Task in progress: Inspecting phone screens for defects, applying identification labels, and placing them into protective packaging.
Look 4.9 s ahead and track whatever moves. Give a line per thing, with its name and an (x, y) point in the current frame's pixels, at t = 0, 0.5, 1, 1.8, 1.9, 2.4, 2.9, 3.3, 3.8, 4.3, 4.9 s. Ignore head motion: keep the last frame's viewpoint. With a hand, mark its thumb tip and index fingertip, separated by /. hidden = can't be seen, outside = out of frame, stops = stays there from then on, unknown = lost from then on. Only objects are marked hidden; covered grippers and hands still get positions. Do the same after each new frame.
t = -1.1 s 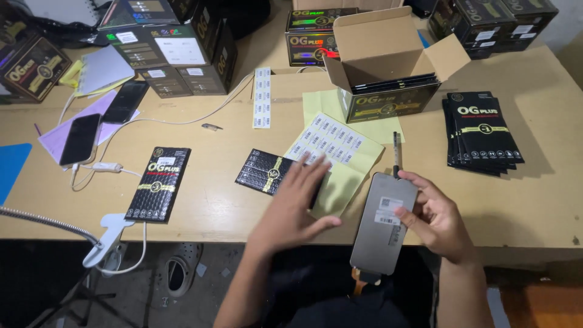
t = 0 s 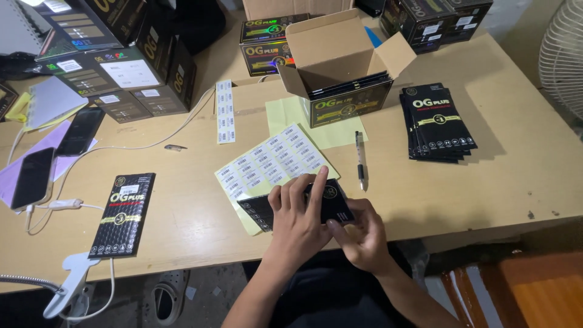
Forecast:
black OG Plus bubble sleeve: (296, 206) (382, 72) (348, 85) hidden hidden hidden hidden hidden hidden hidden hidden
black OG Plus bubble sleeve: (437, 118) (437, 118) (437, 118) (473, 99) (511, 98) (331, 257) (309, 238) (278, 212) (260, 170) stops
black phone screen with printed film: hidden hidden hidden hidden hidden hidden hidden (374, 192) (340, 188) (320, 198) (312, 182)
left hand: (321, 213)/(322, 171) (310, 205)/(294, 187) (308, 205)/(294, 189) (306, 206)/(293, 178) (306, 211)/(295, 186) (348, 282)/(322, 214) (356, 254)/(356, 219) (322, 225)/(295, 190) (294, 213)/(291, 175) (286, 212)/(281, 185) (295, 207)/(295, 207)
right hand: (333, 226)/(343, 209) (412, 70)/(417, 55) (330, 81)/(320, 74) (479, 96)/(501, 76) (519, 109)/(552, 90) (345, 287)/(340, 270) (361, 246)/(354, 242) (422, 187)/(408, 205) (387, 188)/(367, 193) (370, 201)/(372, 202) (331, 260)/(335, 256)

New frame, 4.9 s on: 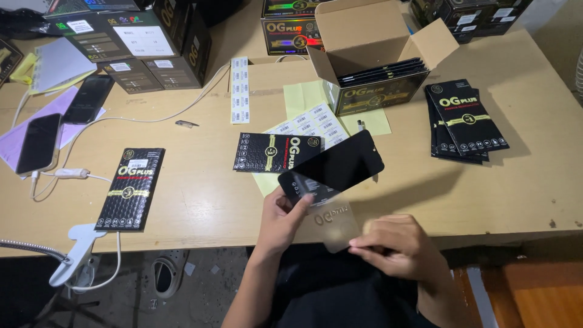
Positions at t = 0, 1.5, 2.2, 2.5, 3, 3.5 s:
black phone screen with printed film: (332, 169) (338, 202) (355, 210) (357, 212) (363, 214) (360, 199)
left hand: (311, 194)/(311, 195) (318, 226)/(321, 187) (321, 214)/(341, 197) (319, 206)/(341, 192) (319, 202)/(345, 206) (326, 199)/(339, 211)
right hand: (348, 252)/(353, 248) (401, 244)/(408, 237) (415, 199)/(410, 206) (418, 196)/(413, 205) (425, 206)/(419, 211) (417, 185)/(414, 191)

